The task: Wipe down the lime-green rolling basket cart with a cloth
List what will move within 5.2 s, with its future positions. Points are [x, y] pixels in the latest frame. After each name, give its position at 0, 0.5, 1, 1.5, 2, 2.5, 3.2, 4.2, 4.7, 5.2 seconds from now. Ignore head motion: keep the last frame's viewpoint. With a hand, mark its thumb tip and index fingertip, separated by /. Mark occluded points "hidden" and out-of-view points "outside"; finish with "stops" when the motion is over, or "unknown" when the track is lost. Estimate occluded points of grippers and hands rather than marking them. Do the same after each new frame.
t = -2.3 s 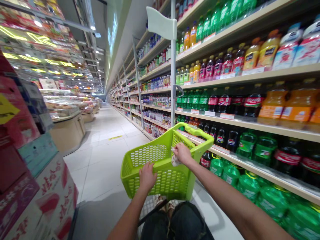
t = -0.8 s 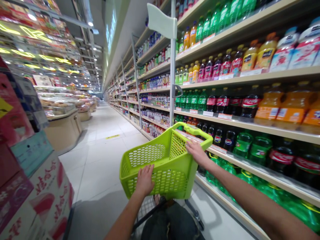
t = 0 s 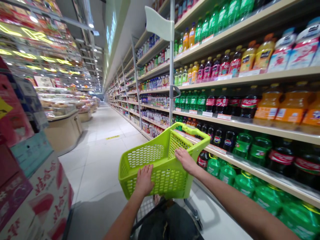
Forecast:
lime-green rolling basket cart: [161, 165] [162, 166] [162, 165] [162, 165] [162, 165] [163, 164] [162, 164] [164, 166] [164, 164] [160, 158]
small white cloth: [179, 153] [176, 154] [177, 152] [178, 153] [175, 156] [182, 149] [189, 147] [173, 152] [169, 156] [162, 154]
left hand: [151, 182]/[152, 165] [150, 183]/[151, 165] [143, 184]/[142, 166] [139, 186]/[138, 168] [138, 186]/[138, 169] [138, 186]/[138, 169] [140, 186]/[138, 168] [135, 190]/[133, 171] [128, 190]/[128, 173] [129, 186]/[127, 170]
right hand: [181, 155]/[175, 151] [176, 156]/[171, 152] [175, 156]/[171, 152] [175, 156]/[171, 152] [172, 158]/[168, 155] [179, 151]/[176, 151] [186, 148]/[182, 147] [170, 156]/[166, 152] [166, 160]/[163, 158] [160, 156]/[156, 155]

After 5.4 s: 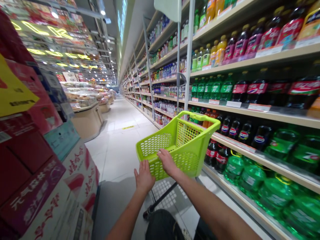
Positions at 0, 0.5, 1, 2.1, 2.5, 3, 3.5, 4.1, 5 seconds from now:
small white cloth: [161, 155] [165, 159] [174, 161] [174, 166] [173, 175] [185, 167] [194, 160] [196, 169] [186, 157]
left hand: [151, 176]/[147, 161] [159, 177]/[160, 161] [159, 172]/[163, 159] [173, 171]/[174, 168] [173, 179]/[174, 174] [173, 170]/[177, 159] [173, 171]/[177, 159] [172, 177]/[175, 162] [166, 181]/[170, 164]
right hand: [160, 157]/[156, 155] [166, 165]/[164, 155] [178, 169]/[175, 156] [180, 167]/[175, 160] [179, 176]/[171, 168] [190, 173]/[183, 166] [199, 170]/[192, 162] [200, 175]/[193, 167] [189, 160]/[183, 156]

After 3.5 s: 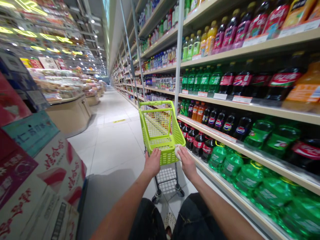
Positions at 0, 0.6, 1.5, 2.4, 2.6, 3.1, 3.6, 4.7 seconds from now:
lime-green rolling basket cart: [161, 136] [160, 137] [155, 139] [154, 137] [155, 136] [156, 135] [157, 134] [151, 137]
small white cloth: [178, 152] [180, 160] [171, 149] [169, 149] [158, 151] [156, 150] [157, 149] [166, 154]
left hand: [156, 163]/[161, 152] [155, 169]/[160, 154] [149, 173]/[154, 157] [148, 171]/[152, 156] [147, 166]/[149, 154] [147, 163]/[149, 152] [156, 150]/[155, 145] [165, 154]/[168, 150]
right hand: [183, 161]/[176, 154] [184, 165]/[178, 158] [173, 152]/[168, 148] [169, 153]/[165, 150] [163, 157]/[157, 152] [161, 156]/[154, 151] [170, 153]/[166, 140] [174, 157]/[167, 146]

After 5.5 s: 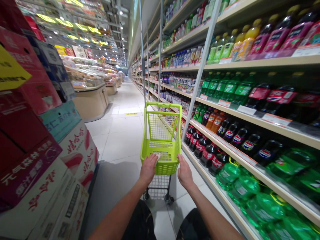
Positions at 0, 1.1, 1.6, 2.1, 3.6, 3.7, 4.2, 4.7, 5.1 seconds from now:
lime-green rolling basket cart: [162, 141] [162, 141] [163, 141] [163, 141] [164, 141] [164, 141] [165, 140] [160, 139] [154, 139]
small white cloth: [156, 157] [161, 156] [152, 154] [154, 155] [156, 156] [159, 156] [163, 158] [170, 153] [160, 146]
left hand: [156, 162]/[161, 157] [162, 163]/[167, 158] [153, 161]/[158, 156] [155, 161]/[159, 156] [154, 162]/[158, 157] [158, 163]/[162, 158] [162, 163]/[166, 160] [169, 159]/[173, 156] [161, 153]/[166, 150]
right hand: [181, 168]/[177, 155] [181, 168]/[178, 155] [181, 169]/[175, 158] [175, 170]/[169, 158] [178, 170]/[174, 158] [178, 170]/[174, 158] [187, 170]/[180, 157] [185, 166]/[180, 159] [184, 164]/[180, 161]

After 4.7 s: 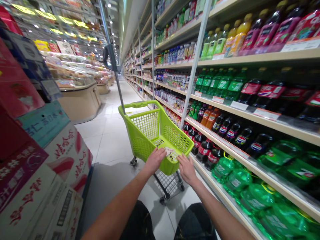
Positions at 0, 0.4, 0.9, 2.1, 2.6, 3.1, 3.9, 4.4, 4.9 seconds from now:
lime-green rolling basket cart: [156, 139] [149, 139] [144, 142] [147, 144] [148, 144] [148, 142] [147, 142] [150, 140] [149, 138]
small white cloth: [166, 152] [156, 146] [147, 145] [126, 133] [147, 138] [153, 142] [166, 147] [167, 149] [185, 143]
left hand: [165, 158]/[169, 154] [157, 153]/[162, 149] [146, 150]/[152, 145] [128, 139]/[134, 134] [143, 145]/[149, 139] [150, 148]/[155, 142] [166, 152]/[170, 147] [160, 156]/[160, 144] [162, 155]/[161, 144]
right hand: [182, 164]/[177, 157] [181, 162]/[177, 159] [177, 162]/[172, 156] [181, 163]/[178, 151] [186, 163]/[184, 152] [190, 164]/[189, 153] [188, 163]/[186, 151] [169, 152]/[166, 146] [188, 147]/[185, 139]

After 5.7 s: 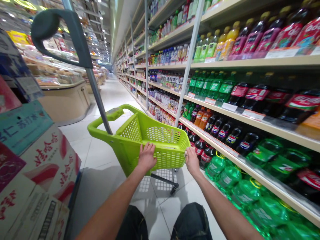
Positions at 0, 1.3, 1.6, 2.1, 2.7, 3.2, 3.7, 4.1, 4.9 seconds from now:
lime-green rolling basket cart: [142, 142] [146, 144] [146, 145] [149, 146] [152, 148] [151, 147] [154, 147] [152, 147] [150, 145]
small white cloth: [187, 155] [183, 152] [175, 153] [171, 152] [167, 151] [128, 145] [125, 146] [144, 161] [166, 164]
left hand: [155, 157]/[156, 146] [158, 161]/[159, 148] [155, 162]/[158, 148] [146, 157]/[147, 144] [123, 153]/[125, 139] [117, 149]/[118, 135] [119, 150]/[123, 135] [115, 150]/[121, 134] [147, 156]/[153, 146]
right hand: [187, 154]/[184, 148] [183, 154]/[179, 148] [180, 155]/[174, 148] [175, 155]/[170, 148] [169, 153]/[164, 146] [132, 147]/[128, 139] [129, 146]/[126, 138] [142, 162]/[137, 157] [166, 163]/[162, 157]

